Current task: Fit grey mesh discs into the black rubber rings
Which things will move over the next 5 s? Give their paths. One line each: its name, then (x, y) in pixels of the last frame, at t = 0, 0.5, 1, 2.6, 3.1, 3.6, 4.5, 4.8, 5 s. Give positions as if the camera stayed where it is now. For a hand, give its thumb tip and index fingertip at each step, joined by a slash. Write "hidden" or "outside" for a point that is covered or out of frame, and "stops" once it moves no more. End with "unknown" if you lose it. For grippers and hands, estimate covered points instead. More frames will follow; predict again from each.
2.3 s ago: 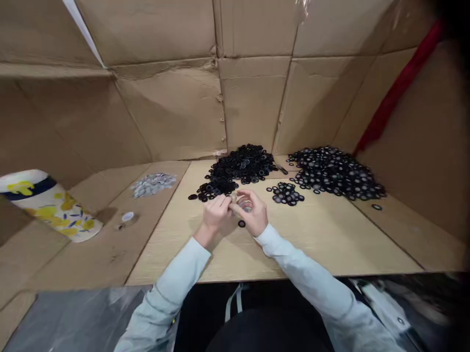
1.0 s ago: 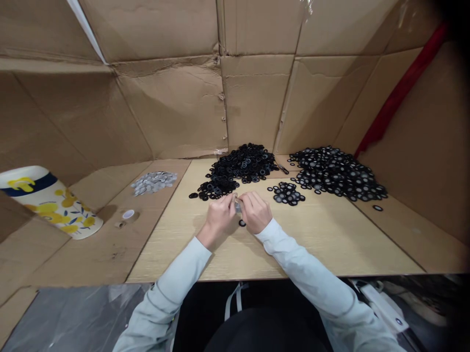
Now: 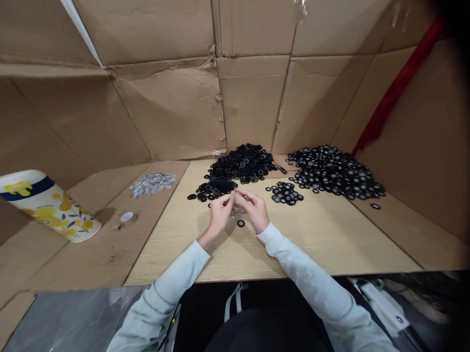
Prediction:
small roll of beige tape with white core: (127, 218) (127, 218) (127, 218) (127, 218) (157, 195) (190, 168) (238, 191) (247, 193) (242, 197)
left hand: (238, 197)/(241, 203) (235, 199)/(233, 190) (232, 193)/(226, 188) unknown
right hand: (236, 196)/(235, 191) (234, 199)/(233, 198) (232, 208)/(233, 186) (156, 222)/(153, 220) (119, 227)/(118, 232) (195, 170)/(188, 171) (252, 183)/(254, 178) (249, 183)/(249, 180) (245, 185)/(246, 182)

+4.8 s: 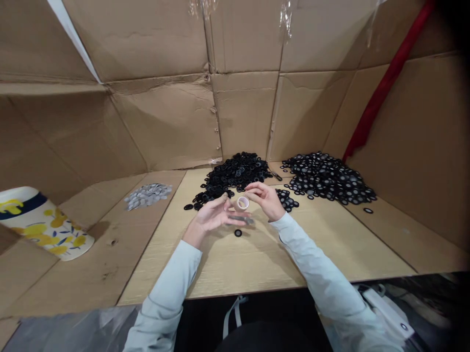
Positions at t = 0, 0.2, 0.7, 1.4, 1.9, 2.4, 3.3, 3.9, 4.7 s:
small roll of beige tape with white core: (243, 202) (239, 207) (217, 196) (208, 187) (242, 206) (252, 247) (229, 226) (233, 231) (239, 237)
left hand: (228, 193)/(226, 209) (235, 193)/(231, 203) (210, 192)/(208, 197) (197, 188)/(198, 187) (224, 202)/(233, 210) (233, 198)/(233, 212) (232, 199)/(228, 213) (229, 205)/(223, 218) (229, 210)/(222, 217)
right hand: (244, 193)/(245, 189) (241, 195)/(242, 191) (249, 198)/(251, 191) (232, 209)/(233, 206) (250, 179)/(252, 176) (238, 202)/(237, 197) (238, 208)/(236, 204) (233, 204)/(233, 206) (232, 212)/(226, 204)

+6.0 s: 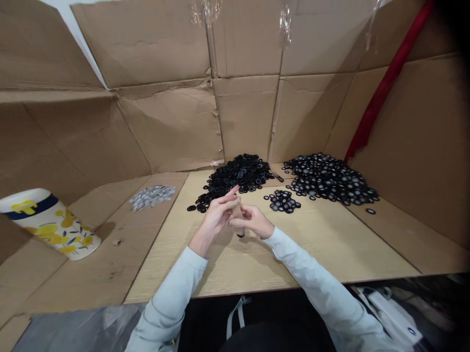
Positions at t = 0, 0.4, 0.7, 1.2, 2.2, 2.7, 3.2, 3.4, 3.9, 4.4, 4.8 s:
left hand: (240, 203)/(241, 196) (230, 196)/(229, 194) (217, 205)/(231, 205) (216, 200)/(226, 195) unknown
right hand: (229, 222)/(227, 213) (234, 214)/(230, 220) (239, 215)/(231, 217) (233, 233)/(228, 234) (229, 218)/(233, 219) (238, 226)/(229, 224) (237, 229)/(234, 229) (236, 233)/(233, 231) (248, 226)/(236, 213) (241, 231)/(231, 228) (235, 232)/(223, 229)

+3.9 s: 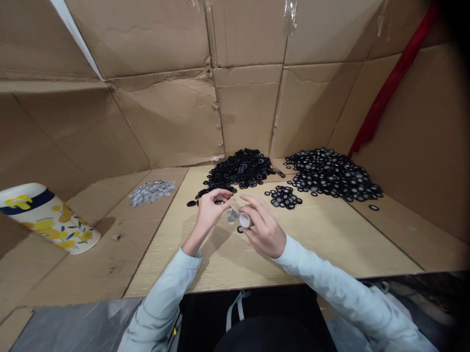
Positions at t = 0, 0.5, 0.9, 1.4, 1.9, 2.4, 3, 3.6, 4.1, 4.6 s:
small roll of beige tape with white core: (245, 220) (242, 229) (238, 229) (233, 228) (251, 218) (255, 212) (256, 204) (257, 202) (255, 205) (255, 208)
left hand: (232, 203)/(232, 195) (229, 200)/(228, 198) (235, 203)/(228, 204) (238, 202)/(235, 205) (237, 195)/(245, 205) (231, 193)/(236, 202) (226, 185)/(228, 199) (224, 189)/(226, 198) (229, 190)/(230, 205) (235, 190)/(246, 201)
right hand: (248, 222)/(236, 209) (241, 227)/(230, 224) (235, 229)/(223, 225) (236, 231)/(223, 219) (239, 214)/(240, 204) (239, 212)/(241, 212) (243, 205)/(245, 202) (242, 202)/(246, 202) (241, 201)/(240, 205) (239, 200)/(239, 205)

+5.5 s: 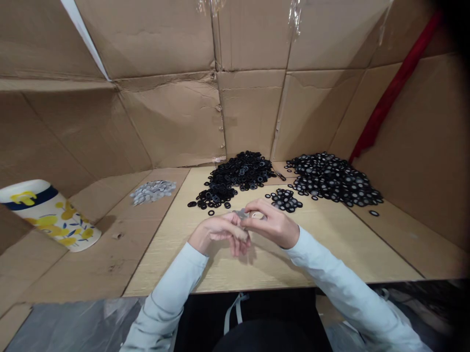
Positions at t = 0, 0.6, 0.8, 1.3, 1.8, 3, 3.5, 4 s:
small roll of beige tape with white core: (256, 216) (247, 226) (248, 223) (254, 225) hidden (300, 248) hidden hidden
left hand: (247, 241)/(251, 244) (238, 238)/(242, 244) (236, 235)/(239, 241) (239, 229)/(238, 234) (240, 224)/(239, 232) (226, 205)/(217, 215) unknown
right hand: (248, 225)/(240, 225) (242, 241)/(237, 221) (240, 225)/(238, 213) (249, 228)/(243, 226) (245, 225)/(245, 223) (292, 219)/(293, 245) (205, 186)/(208, 218) (96, 270)/(113, 259)

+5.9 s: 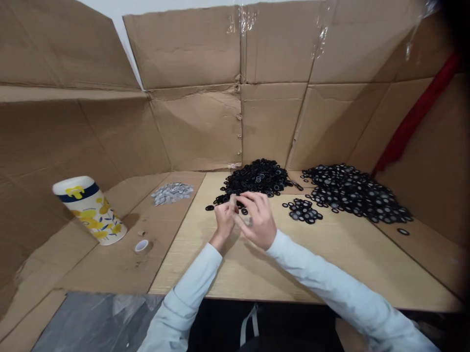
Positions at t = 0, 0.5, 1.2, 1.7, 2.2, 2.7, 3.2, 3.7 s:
black rubber ring: hidden hidden hidden hidden hidden hidden (235, 208) (245, 210)
left hand: (234, 200)/(237, 213) (255, 199)/(256, 214) (264, 205)/(256, 215) (262, 211)/(249, 218) (260, 217)/(252, 220) (239, 213)/(251, 212) (232, 208)/(238, 206) (246, 211)/(247, 209)
right hand: (234, 215)/(234, 198) (252, 205)/(247, 199) (266, 215)/(260, 195) (270, 216)/(261, 205) (263, 220)/(258, 218) (263, 220)/(259, 218) (250, 226)/(247, 225) (259, 219)/(255, 219)

